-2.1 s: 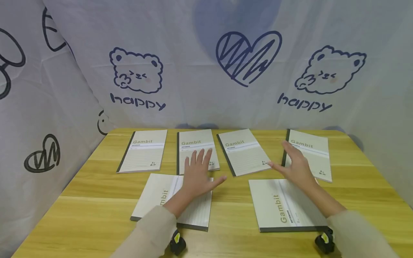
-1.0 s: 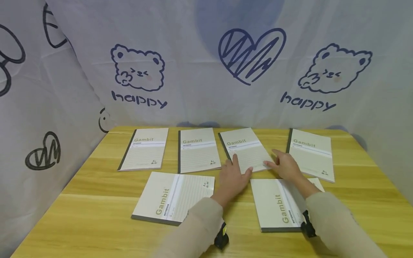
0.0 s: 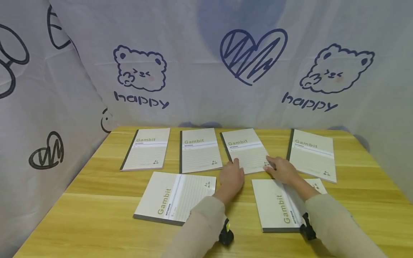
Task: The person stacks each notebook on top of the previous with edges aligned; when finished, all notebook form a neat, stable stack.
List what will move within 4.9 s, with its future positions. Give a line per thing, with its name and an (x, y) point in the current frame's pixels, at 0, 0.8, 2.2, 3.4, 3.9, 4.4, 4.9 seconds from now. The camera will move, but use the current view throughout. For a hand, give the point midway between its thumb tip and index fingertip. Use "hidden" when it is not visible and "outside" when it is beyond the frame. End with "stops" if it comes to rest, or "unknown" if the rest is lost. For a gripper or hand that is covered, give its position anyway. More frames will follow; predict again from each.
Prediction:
white Gambit notebook: (245, 150) (246, 147) (226, 140) (200, 145) (199, 147) stops
left hand: (236, 164) (237, 155) (207, 152) (183, 155) (183, 156) (185, 159) (185, 161)
right hand: (261, 160) (264, 158) (246, 152) (218, 154) (216, 156) (216, 158) (216, 159)

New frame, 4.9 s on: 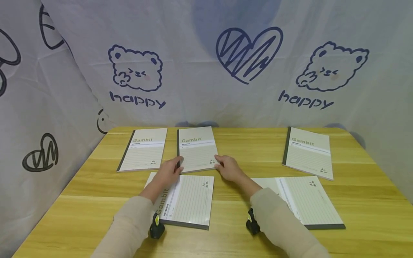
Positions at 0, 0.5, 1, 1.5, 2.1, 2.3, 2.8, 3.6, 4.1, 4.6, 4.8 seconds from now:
white Gambit notebook: (308, 151) (308, 151) (308, 151) (308, 151) (308, 150) (308, 151) (308, 152) (297, 150) (291, 149) (280, 149) (277, 149)
left hand: (183, 160) (184, 160) (188, 151) (219, 157) (250, 168) (256, 170) (272, 172) (280, 173) (275, 172) (269, 170) (265, 170)
right hand: (213, 158) (213, 158) (233, 152) (267, 157) (293, 165) stops

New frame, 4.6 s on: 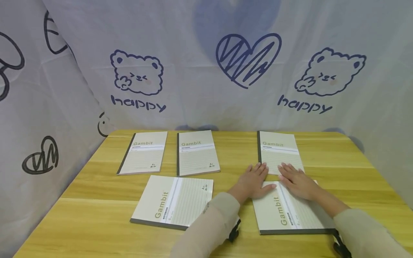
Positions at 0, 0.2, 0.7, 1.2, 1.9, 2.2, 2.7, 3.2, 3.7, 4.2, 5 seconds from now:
white Gambit notebook: (279, 153) (276, 153) (269, 152) (261, 153) (251, 153) stops
left hand: (268, 173) (265, 173) (256, 174) unknown

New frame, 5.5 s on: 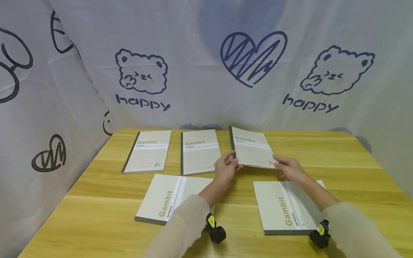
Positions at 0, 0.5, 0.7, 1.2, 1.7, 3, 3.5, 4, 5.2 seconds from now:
white Gambit notebook: (252, 147) (244, 144) (239, 141) (226, 139) (211, 144) (201, 150) stops
left hand: (234, 153) (224, 153) (218, 152) (206, 152) (193, 156) (186, 160) (187, 163) (186, 162) (176, 187)
right hand: (268, 157) (260, 154) (255, 149) (242, 148) (228, 151) (217, 157) (216, 158) (216, 158) (212, 186)

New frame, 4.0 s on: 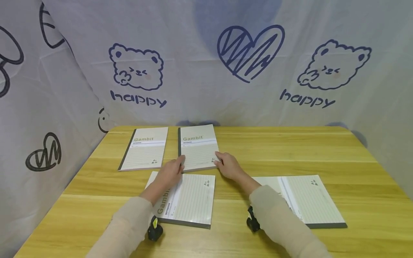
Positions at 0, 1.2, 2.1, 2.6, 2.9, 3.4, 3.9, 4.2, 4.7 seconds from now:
white Gambit notebook: (177, 199) (176, 198) (170, 201) (168, 201) (168, 201) (168, 201) (168, 201) (167, 197) (167, 194)
left hand: (184, 158) (174, 183) (164, 183) (159, 193) (160, 202) (161, 205) (160, 208) (159, 204) (171, 200)
right hand: (213, 155) (210, 182) (205, 190) (198, 183) (195, 183) stops

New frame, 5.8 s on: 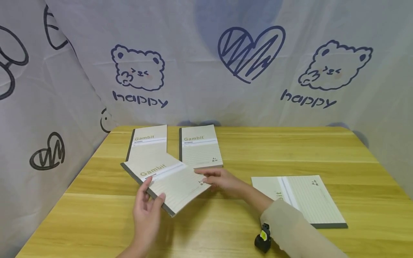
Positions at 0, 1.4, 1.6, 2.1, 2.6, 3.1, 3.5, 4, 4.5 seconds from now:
white Gambit notebook: (166, 180) (195, 141) (197, 140) (198, 142) (199, 142) (200, 145) stops
left hand: (159, 183) (182, 161) (183, 158) stops
right hand: (198, 173) (217, 148) (217, 148) (216, 150) (214, 150) (214, 152) stops

